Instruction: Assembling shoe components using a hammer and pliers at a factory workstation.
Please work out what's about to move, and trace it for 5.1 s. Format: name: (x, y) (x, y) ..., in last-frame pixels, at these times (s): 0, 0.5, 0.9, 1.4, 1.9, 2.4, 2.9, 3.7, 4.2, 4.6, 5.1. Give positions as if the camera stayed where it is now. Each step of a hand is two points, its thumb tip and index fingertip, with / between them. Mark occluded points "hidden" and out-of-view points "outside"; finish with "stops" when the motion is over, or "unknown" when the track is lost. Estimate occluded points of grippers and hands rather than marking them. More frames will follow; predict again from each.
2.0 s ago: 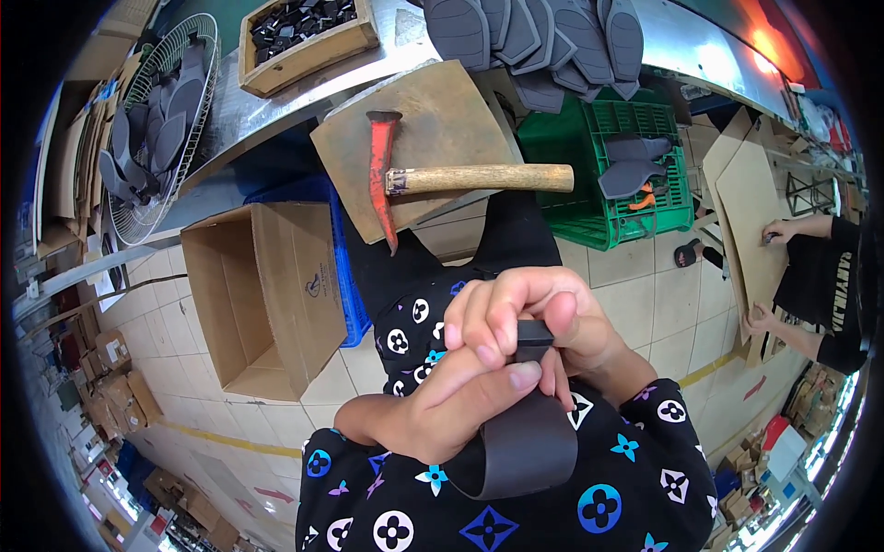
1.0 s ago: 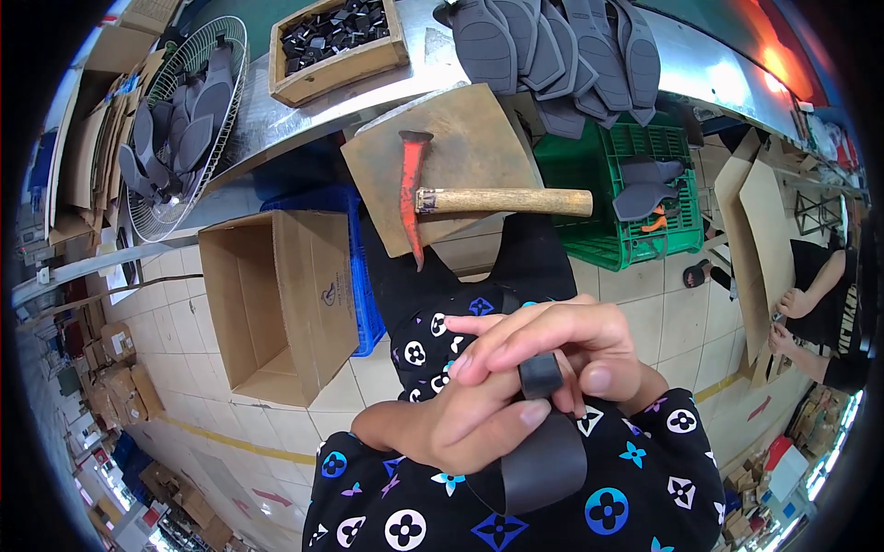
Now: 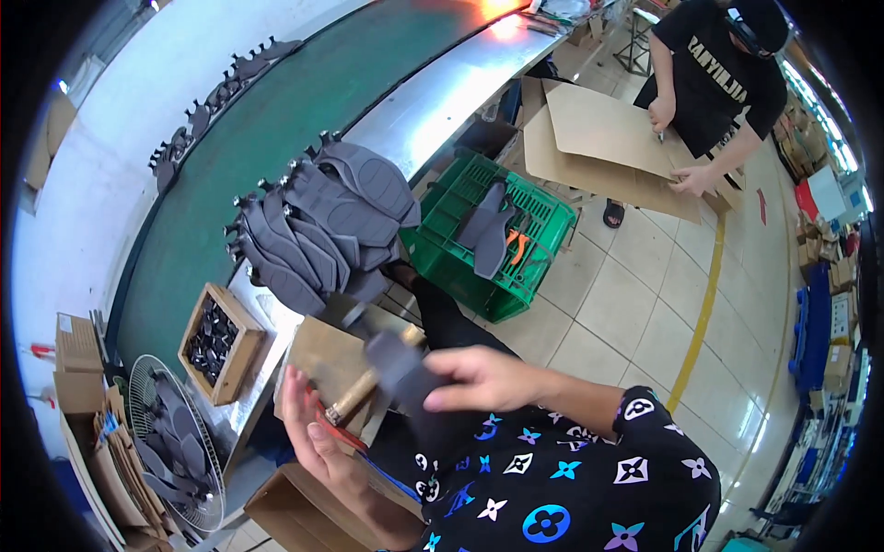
red-headed hammer with wooden handle: (354, 396) (354, 396) (354, 396) (354, 396) (414, 365) (462, 338) (541, 320) (453, 276) (380, 331) (388, 340) (372, 341)
dark gray heeled shoe sole: (412, 386) (486, 224) hidden hidden hidden hidden hidden hidden hidden hidden hidden
dark gray heeled shoe sole: (373, 177) (373, 177) (358, 168) (345, 143) (235, 522) (309, 439) (289, 408) stops
small black heel tip: hidden hidden hidden hidden hidden hidden hidden (216, 347) (318, 406) (336, 417) (328, 421)
left hand: (308, 424)/(291, 376) (296, 434)/(287, 409) (292, 452)/(283, 430) (301, 414)/(278, 391) (213, 473)/(217, 402) (285, 402)/(270, 368) (271, 360)/(244, 351) (224, 355)/(214, 348) (337, 428)/(322, 430) (354, 425)/(310, 423) (357, 435)/(313, 428)
right hand: (430, 403)/(413, 396) (500, 212)/(514, 195) (383, 183)/(400, 152) (382, 142)/(388, 132) (359, 380)/(348, 359) (473, 317)/(504, 322) (526, 349)/(526, 348) (404, 317)/(385, 299) (329, 415)/(326, 402) (343, 420)/(340, 409) (342, 419)/(335, 407)

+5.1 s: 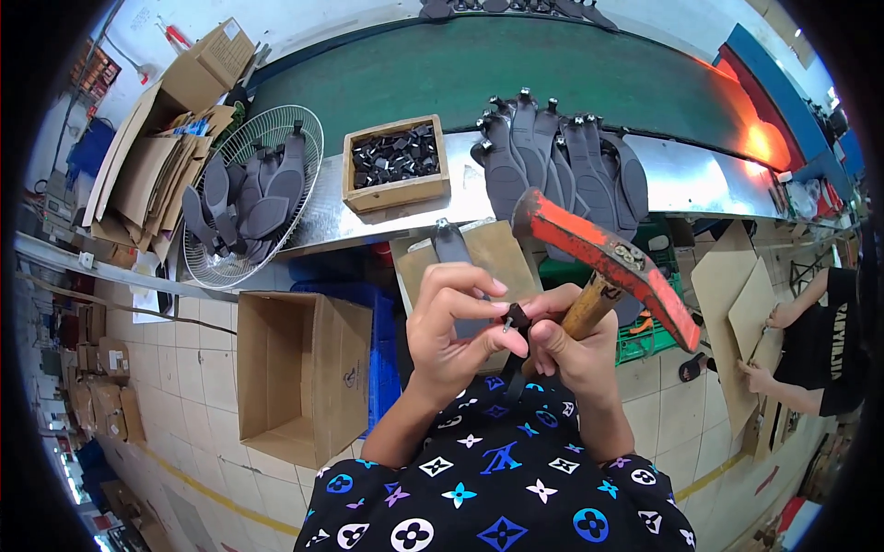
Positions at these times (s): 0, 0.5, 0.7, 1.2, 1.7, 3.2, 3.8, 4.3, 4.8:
red-headed hammer with wooden handle: (597, 297) (602, 278) (613, 290) (577, 260) (511, 231) (511, 279) (516, 273) (572, 249) (493, 307)
dark gray heeled shoe sole: (452, 250) (452, 250) (452, 250) (452, 250) (474, 325) (469, 329) (471, 323) (470, 339) (463, 425)
wooden box of black heel tips: (396, 163) (396, 163) (399, 164) (448, 155) stops
small black heel tip: (517, 317) (541, 307) (562, 302) (535, 272) (471, 247) hidden hidden hidden (514, 380)
left hand: (532, 349)/(497, 311) (337, 172)/(320, 167) (340, 152)/(355, 155) (393, 167)/(398, 170) (472, 254)/(461, 241) (473, 272)/(471, 255) (481, 298)/(456, 238) (469, 286)/(469, 265) (506, 410)/(521, 419)
right hand: (535, 327)/(528, 313) (546, 323)/(551, 308) (565, 319)/(571, 307) (543, 285)/(541, 277) (490, 257)/(488, 245) (505, 312)/(511, 286) (511, 304)/(517, 285) (556, 275)/(552, 263) (513, 348)/(502, 320)

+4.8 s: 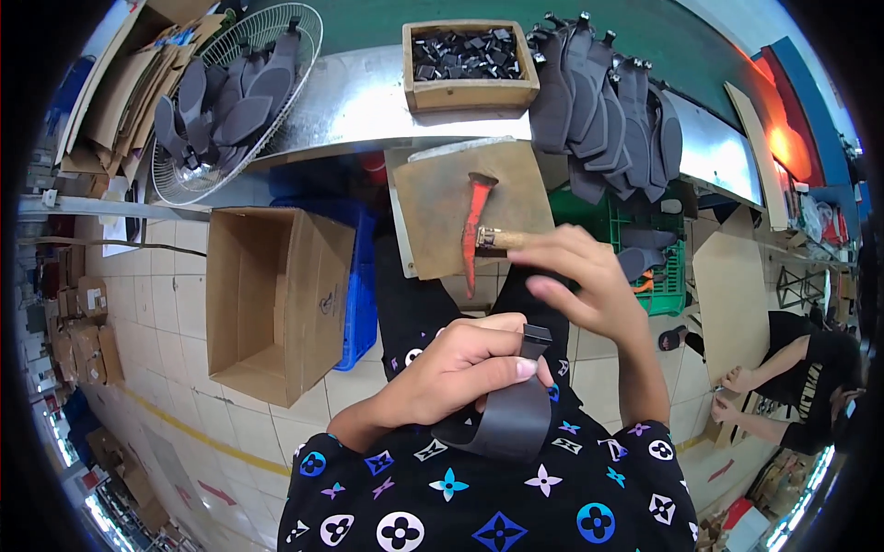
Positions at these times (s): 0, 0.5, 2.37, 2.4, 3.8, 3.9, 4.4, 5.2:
red-headed hammer with wooden handle: (506, 240) (508, 245) (508, 245) (508, 245) (556, 269) (566, 266) (671, 329) (676, 304)
dark gray heeled shoe sole: (508, 414) (499, 448) hidden hidden (267, 72) stops
dark gray heeled shoe sole: hidden hidden hidden hidden (488, 265) (487, 276) (515, 287) (493, 248)
small black heel tip: (536, 334) (580, 411) hidden hidden hidden hidden hidden hidden
left hand: (526, 372)/(537, 381) (558, 433)/(559, 453) (114, 185)/(134, 134) (92, 206)/(147, 93) (451, 189)/(476, 113) (453, 195)/(487, 123) (500, 209)/(525, 170) (456, 48)/(458, 38)
right hand: (532, 293)/(523, 258) (583, 438)/(574, 391) (632, 187)/(624, 189) (622, 172)/(620, 173) (546, 282)/(558, 243) (566, 278)/(579, 251) (627, 322)/(624, 319) (630, 308)/(622, 305)

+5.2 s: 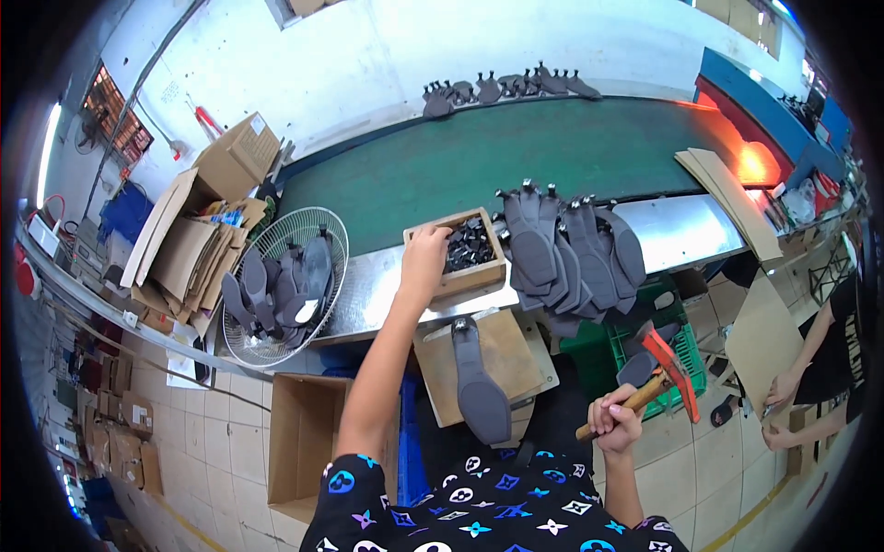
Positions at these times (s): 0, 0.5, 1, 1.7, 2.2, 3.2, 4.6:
red-headed hammer with wooden handle: (652, 388) (673, 429) (563, 336) (548, 341) (500, 310) (498, 325) (551, 329)
dark gray heeled shoe sole: (478, 384) (478, 384) (478, 384) (478, 384) (494, 391) stops
small black heel tip: hidden hidden (490, 319) (506, 352) (475, 330) stops
left hand: (446, 241)/(446, 232) (448, 230)/(448, 226) (477, 328)/(490, 329) (481, 353)/(474, 341) (482, 338)/(474, 326) (481, 344)/(474, 328) (491, 370)/(439, 310)
right hand: (615, 407)/(609, 406) (649, 424)/(650, 415) (530, 339)/(525, 315) (511, 358)/(511, 349) (486, 327)/(483, 317) (496, 336)/(494, 314) (528, 357)/(526, 331)

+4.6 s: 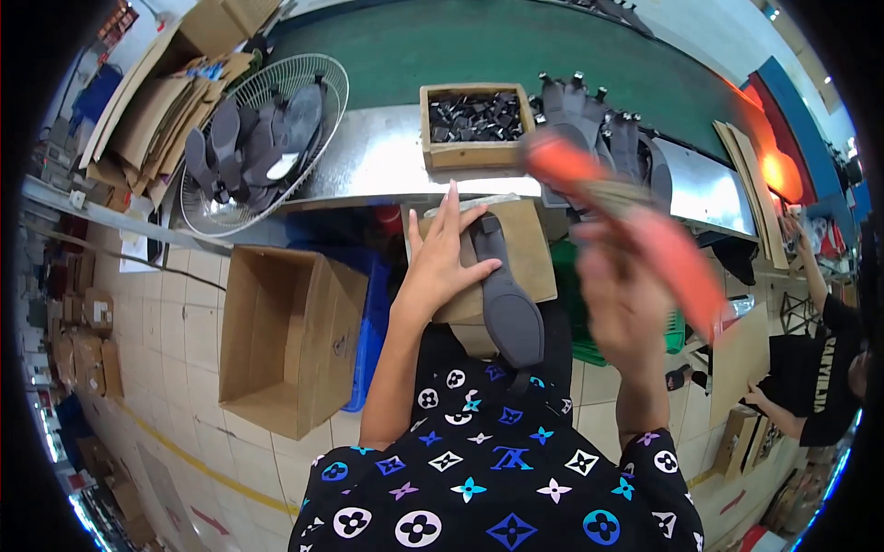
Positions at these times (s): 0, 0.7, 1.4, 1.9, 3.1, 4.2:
red-headed hammer with wooden handle: (619, 237) (525, 247) (522, 271) (522, 271) (522, 271) (510, 273)
dark gray heeled shoe sole: (506, 297) (514, 409) (530, 445) (543, 404) (256, 133) (256, 133)
small black heel tip: (489, 224) (528, 339) (563, 367) (591, 329) hidden hidden
left hand: (495, 267)/(451, 184) (512, 367)/(521, 351) (552, 395)/(569, 409) (554, 355)/(570, 349) (397, 219)/(376, 187) (336, 255)/(328, 219)
right hand: (581, 263)/(583, 230) (533, 265)/(526, 226) (601, 350)/(535, 353) (619, 328)/(566, 325) (568, 148)/(590, 128) (519, 291)/(536, 244)

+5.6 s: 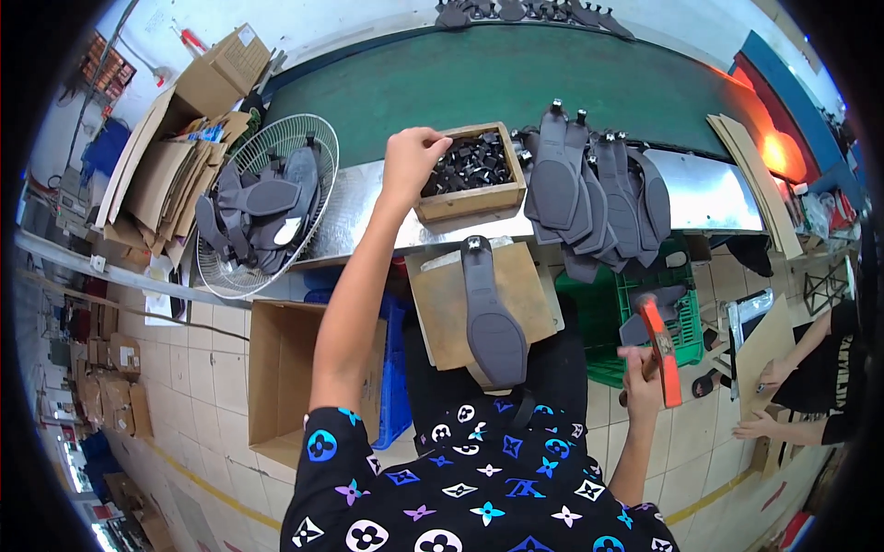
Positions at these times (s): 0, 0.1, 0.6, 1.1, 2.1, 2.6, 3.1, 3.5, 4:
red-headed hammer with wooden handle: (656, 356) (650, 340) (602, 330) (611, 347) (561, 263) (508, 236) (502, 258) (495, 263) (549, 264)
dark gray heeled shoe sole: (490, 317) (490, 317) (490, 317) (490, 317) (490, 317) (499, 325) (507, 340) stops
small black heel tip: hidden (464, 136) (542, 346) (546, 351) (517, 281) hidden hidden hidden (494, 265)
left hand: (447, 139)/(441, 141) (457, 138)/(457, 142) (532, 363)/(530, 358) (532, 346)/(529, 327) (478, 258)/(455, 230) (500, 265)/(492, 239) (492, 282)/(483, 267) (496, 283)/(483, 268) (494, 280)/(495, 262)
right hand: (637, 349)/(632, 358) (620, 332)/(616, 323) (533, 357)/(533, 318) (547, 363)/(555, 346) (527, 286)/(528, 276) (508, 255)/(514, 251) (509, 271)/(509, 259) (516, 279)/(501, 260) (540, 297)/(542, 279)

